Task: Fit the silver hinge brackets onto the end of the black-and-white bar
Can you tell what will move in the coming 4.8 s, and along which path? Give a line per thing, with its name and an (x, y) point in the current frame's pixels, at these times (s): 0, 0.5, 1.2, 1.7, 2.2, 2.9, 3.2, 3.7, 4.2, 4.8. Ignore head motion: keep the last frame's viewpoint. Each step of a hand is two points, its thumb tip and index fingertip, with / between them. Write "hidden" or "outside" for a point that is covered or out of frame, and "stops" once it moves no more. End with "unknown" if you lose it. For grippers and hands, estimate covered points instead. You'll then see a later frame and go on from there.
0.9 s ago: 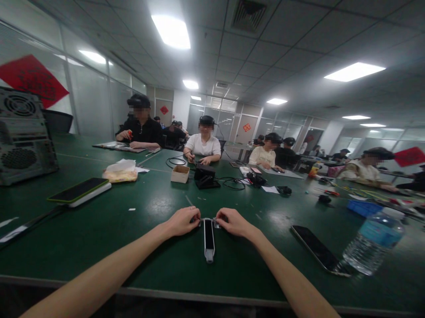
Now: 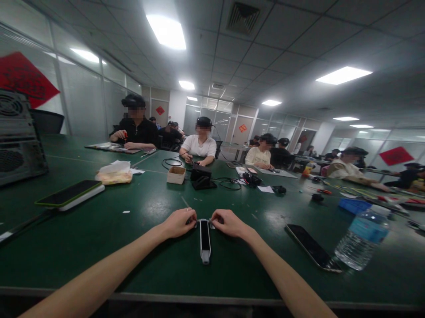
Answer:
right hand: (214, 223)/(212, 222) (214, 224)/(213, 224) (214, 226)/(213, 225) (213, 225)/(212, 225) (213, 223)/(213, 223) (215, 235)/(216, 231) (218, 236)/(216, 235) (214, 223)/(214, 223) stops

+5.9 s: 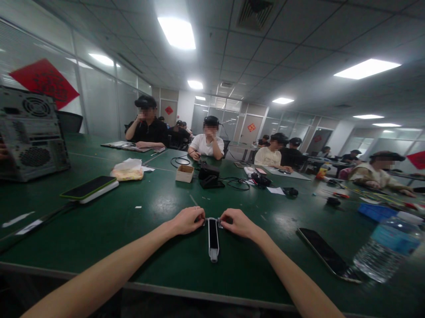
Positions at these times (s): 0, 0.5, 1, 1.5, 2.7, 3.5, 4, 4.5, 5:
right hand: (222, 224)/(221, 223) (222, 223)/(221, 223) (222, 223)/(221, 222) (222, 223)/(221, 222) (223, 222)/(222, 224) (223, 218)/(221, 220) (226, 219)/(222, 222) (246, 211)/(244, 213) (249, 220)/(247, 222)

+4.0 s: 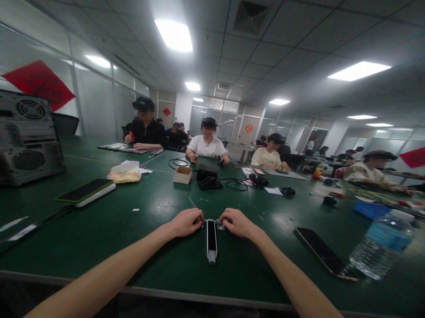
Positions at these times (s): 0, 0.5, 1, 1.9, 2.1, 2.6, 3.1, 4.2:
right hand: (224, 220)/(220, 224) (244, 212)/(242, 213) (247, 221)/(245, 222) (230, 214)/(222, 208) (221, 214)/(215, 209) (211, 216)/(210, 212) (222, 223)/(222, 223) (220, 225)/(219, 224)

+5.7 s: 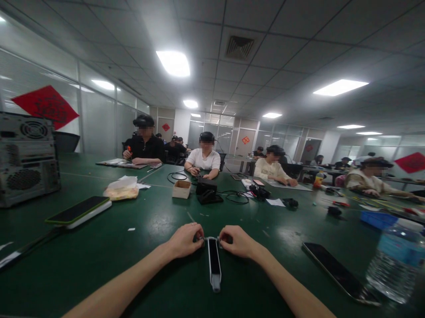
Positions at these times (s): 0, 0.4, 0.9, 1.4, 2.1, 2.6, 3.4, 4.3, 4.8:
silver hinge bracket: (203, 241) (202, 242) (203, 241) (203, 243) (203, 243) (204, 241) (270, 218) stops
right hand: (222, 243)/(221, 242) (221, 243)/(220, 242) (222, 243)/(221, 243) (221, 243)/(220, 243) (221, 243)/(220, 243) (209, 254)/(209, 248) (278, 221)/(277, 214) (276, 224)/(270, 215) (277, 224)/(271, 216)

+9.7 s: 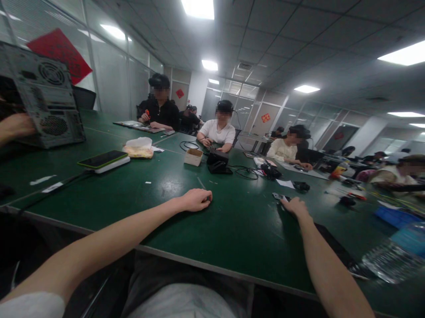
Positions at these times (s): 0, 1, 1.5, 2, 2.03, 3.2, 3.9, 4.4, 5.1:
black-and-white bar: (284, 202) (287, 201) (289, 201) (287, 202) (286, 202) (291, 202) (233, 208) (216, 218) (216, 218)
right hand: (281, 199)/(295, 200) (284, 201)/(289, 205) (287, 201)/(292, 197) (282, 198)/(288, 200) (281, 198)/(287, 201) (287, 194)/(287, 201) (227, 201)/(232, 199) (223, 201)/(223, 203) (252, 190)/(252, 191)

